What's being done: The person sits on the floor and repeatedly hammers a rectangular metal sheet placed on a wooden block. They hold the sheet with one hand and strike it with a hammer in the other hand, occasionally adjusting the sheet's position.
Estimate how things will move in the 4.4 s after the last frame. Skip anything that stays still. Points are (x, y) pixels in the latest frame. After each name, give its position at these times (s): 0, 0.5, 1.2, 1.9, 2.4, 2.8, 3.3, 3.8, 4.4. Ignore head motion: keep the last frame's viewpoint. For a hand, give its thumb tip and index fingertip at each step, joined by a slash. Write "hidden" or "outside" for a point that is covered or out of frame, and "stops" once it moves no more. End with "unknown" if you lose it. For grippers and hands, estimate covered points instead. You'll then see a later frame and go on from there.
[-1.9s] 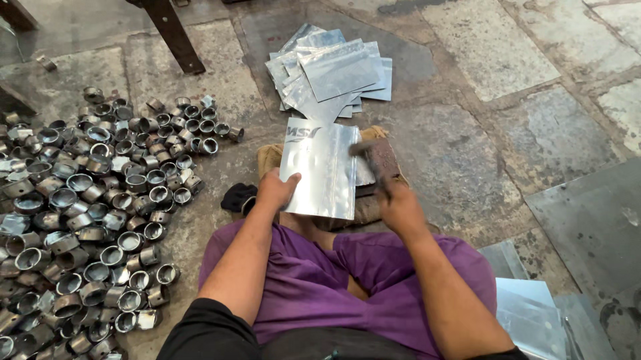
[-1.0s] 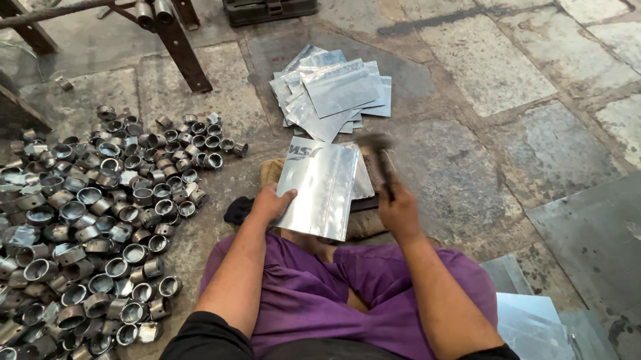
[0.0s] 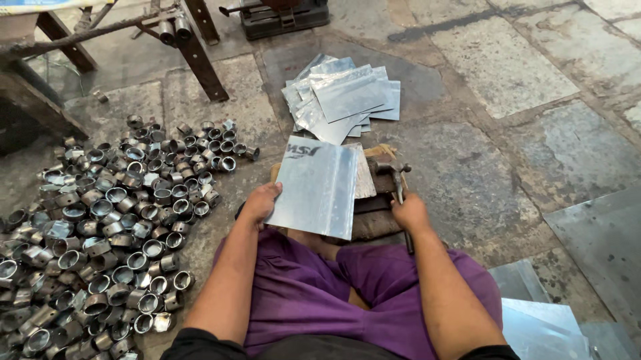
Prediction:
claw hammer: (400, 195) (406, 198) (402, 195) (414, 206) stops
metal sheet with black JSW logo: (314, 187) (339, 58) (349, 86) stops
plain metal sheet with creased edge: hidden hidden hidden outside outside (583, 309) (478, 197) (302, 161) (324, 172)
left hand: (280, 183)/(287, 187) (319, 120)/(319, 133) (283, 196)/(269, 194) (279, 188)/(275, 187) (293, 191)/(286, 189) (309, 192)/(304, 190) (371, 204)/(358, 171) (307, 174)/(319, 175) (299, 170)/(297, 173)
right hand: (391, 200)/(400, 196) (391, 207)/(402, 193) (383, 205)/(399, 198) outside outside outside (577, 217)/(575, 219) (462, 229)/(475, 216) (462, 233)/(468, 216)

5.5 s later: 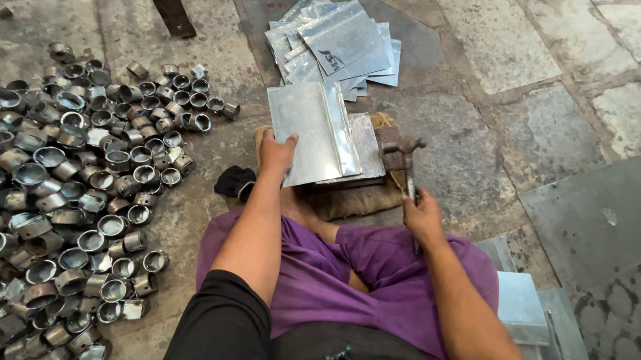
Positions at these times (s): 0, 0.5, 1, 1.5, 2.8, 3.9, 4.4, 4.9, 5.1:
claw hammer: (410, 182) (478, 193) (602, 212) (406, 173) (389, 179) (465, 212) (611, 286) (555, 172) (603, 286)
right hand: (404, 193)/(407, 189) (410, 217)/(418, 206) (419, 206)/(427, 192) (406, 212)/(409, 202) (399, 217)/(402, 225) (382, 219)/(387, 220) (461, 215)/(462, 214) (491, 204)/(480, 208) (434, 220)/(435, 221)

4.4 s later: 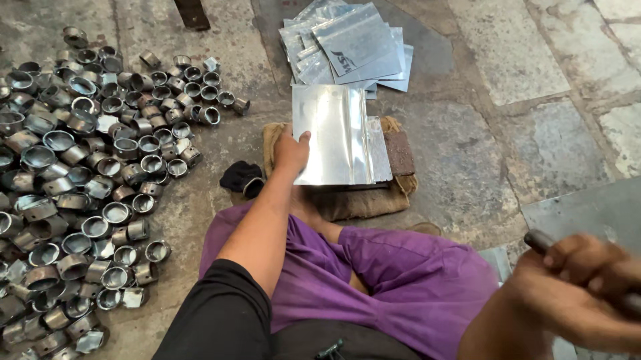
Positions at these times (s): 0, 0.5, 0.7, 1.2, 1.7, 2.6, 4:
claw hammer: (626, 298) (573, 181) (616, 299) (601, 245) (409, 170) hidden hidden
right hand: (472, 219)/(473, 219) (504, 210)/(492, 213) (443, 223)/(444, 224) (450, 224)/(455, 223) (409, 216)/(410, 222) (456, 233)/(461, 234) (457, 214)/(466, 213)

